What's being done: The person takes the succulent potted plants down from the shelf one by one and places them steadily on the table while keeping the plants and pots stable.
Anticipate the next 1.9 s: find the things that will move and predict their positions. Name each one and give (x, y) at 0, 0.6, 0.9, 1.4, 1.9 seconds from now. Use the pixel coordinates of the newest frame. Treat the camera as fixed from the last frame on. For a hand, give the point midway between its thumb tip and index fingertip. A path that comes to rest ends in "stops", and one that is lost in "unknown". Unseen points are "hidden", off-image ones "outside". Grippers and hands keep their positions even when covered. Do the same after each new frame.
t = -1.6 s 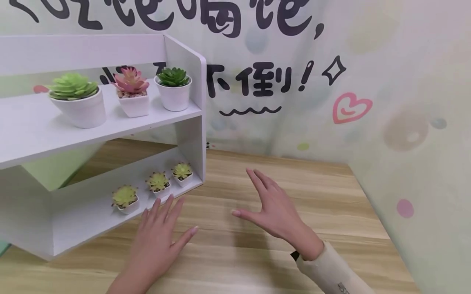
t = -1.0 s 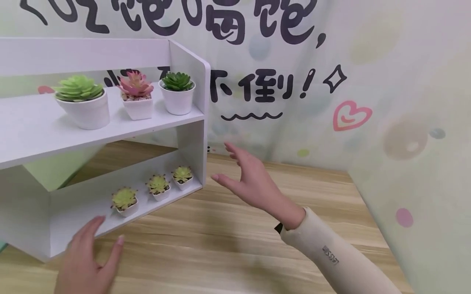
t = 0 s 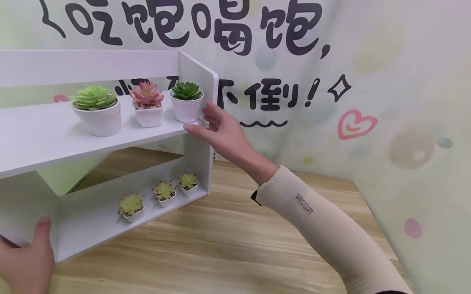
right hand: (196, 112) (190, 104) (188, 105) stops

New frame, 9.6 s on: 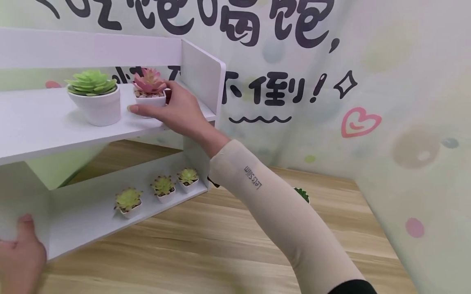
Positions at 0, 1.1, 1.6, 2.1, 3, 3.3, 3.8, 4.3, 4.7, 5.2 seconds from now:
pink succulent in square white pot: (149, 91) (184, 106) (237, 130) (262, 158) (274, 185) (274, 189) (275, 195) (276, 197) (272, 206) (272, 206)
right hand: (147, 99) (182, 106) (227, 129) (252, 153) (264, 181) (265, 187) (265, 192) (265, 193) (269, 185) (248, 177)

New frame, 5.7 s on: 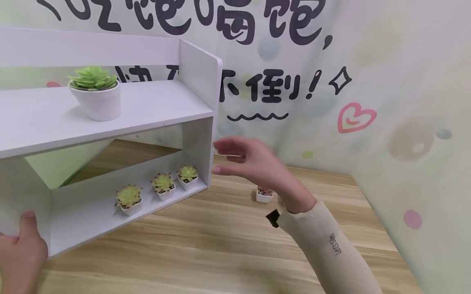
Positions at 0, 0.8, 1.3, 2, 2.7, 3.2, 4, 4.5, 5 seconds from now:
large light green succulent in round white pot: (96, 93) (96, 93) (96, 93) (100, 93) (162, 111) (198, 148) (228, 168) (234, 173) (235, 180)
left hand: (23, 210) (12, 208) (8, 207) unknown
right hand: (213, 158) (136, 113) (112, 96) (108, 94) (161, 118) (195, 149) (225, 168) (232, 174) (234, 181)

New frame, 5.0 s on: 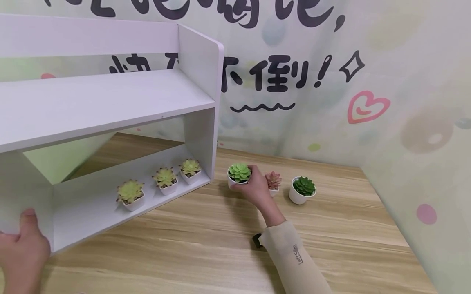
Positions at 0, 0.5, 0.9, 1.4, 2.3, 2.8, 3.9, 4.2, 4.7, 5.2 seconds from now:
small yellow-green succulent in white pot: (190, 170) (190, 170) (190, 170) (190, 170) (190, 170) (189, 170) (213, 182) (232, 190) (261, 199) (283, 204)
left hand: (23, 207) (20, 207) (20, 207) (11, 203) (23, 208) (23, 205) (24, 206) (8, 204) (25, 205) (24, 207)
right hand: (238, 176) (239, 180) (238, 180) (234, 167) (192, 169) (189, 169) (211, 183) (228, 190) (259, 198) (280, 205)

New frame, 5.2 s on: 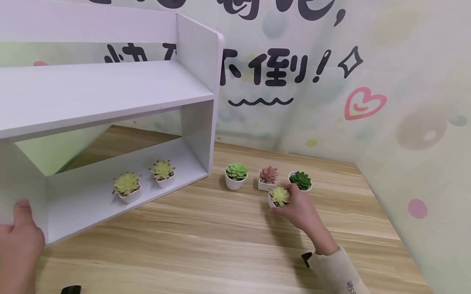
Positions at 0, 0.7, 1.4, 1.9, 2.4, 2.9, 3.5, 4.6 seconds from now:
small yellow-green succulent in white pot: (279, 198) (290, 204) (298, 205) stops
left hand: (18, 199) (21, 220) (20, 209) (19, 198) (1, 197) outside (11, 195) (11, 195)
right hand: (277, 199) (288, 206) (297, 213) (302, 206) (262, 197) (208, 183) (171, 176) (168, 175)

